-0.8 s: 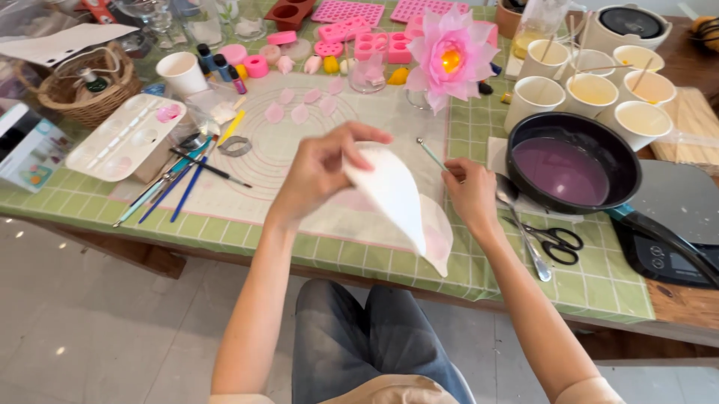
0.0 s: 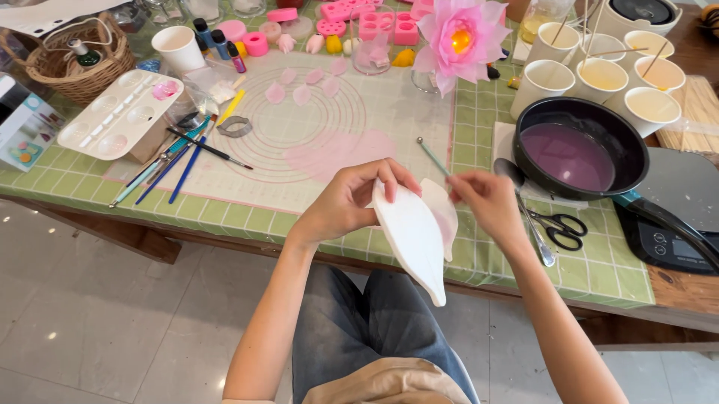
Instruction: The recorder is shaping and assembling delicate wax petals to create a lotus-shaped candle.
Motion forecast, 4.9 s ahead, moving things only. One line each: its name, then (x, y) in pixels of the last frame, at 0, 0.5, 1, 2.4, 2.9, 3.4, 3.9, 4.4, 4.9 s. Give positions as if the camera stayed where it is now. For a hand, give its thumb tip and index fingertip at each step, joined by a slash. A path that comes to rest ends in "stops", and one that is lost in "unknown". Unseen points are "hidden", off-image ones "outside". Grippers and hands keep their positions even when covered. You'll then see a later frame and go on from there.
white petal-shaped silicone mold top: (411, 238) (445, 203) (435, 214) (432, 203) (433, 202) stops
silicone mold base with pink wax petal: (443, 213) (443, 213) hidden hidden hidden hidden hidden (459, 220) hidden
left hand: (399, 223)/(386, 202) (440, 191)/(431, 158) (433, 197)/(429, 171) (435, 242)/(438, 238) (433, 245)/(431, 242) (438, 243)/(441, 233) (440, 239)/(441, 232) (434, 235)/(432, 224) (434, 224)/(435, 224)
right hand: (456, 180)/(453, 178) (470, 234)/(465, 223) (440, 245)/(455, 226) (469, 236)/(463, 222) (465, 254)/(451, 240) (454, 246)/(451, 230) (458, 250)/(454, 226) (458, 233)/(453, 219) (463, 237)/(455, 211)

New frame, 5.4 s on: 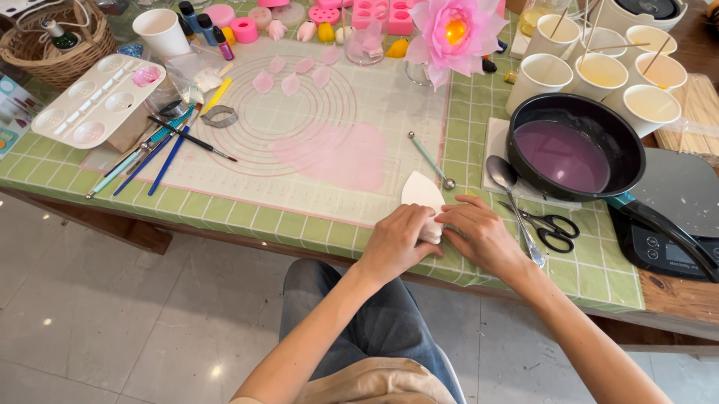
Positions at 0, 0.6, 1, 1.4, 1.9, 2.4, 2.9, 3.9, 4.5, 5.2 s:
left hand: (440, 248)/(431, 215) (431, 249)/(429, 219) (412, 226)/(418, 222) (417, 229)/(418, 218) (419, 226)/(420, 215) (430, 234)/(422, 215) (428, 225)/(427, 205) (416, 214)/(414, 204) (426, 221)/(428, 201) (414, 231)/(422, 219)
right hand: (444, 233)/(439, 220) (447, 225)/(437, 213) (447, 229)/(441, 212) (447, 222)/(440, 212) (452, 218)/(440, 207) (445, 228)/(435, 205) (440, 223)/(435, 206) (444, 218)/(431, 200) (445, 220)/(430, 199) (446, 222)/(435, 233)

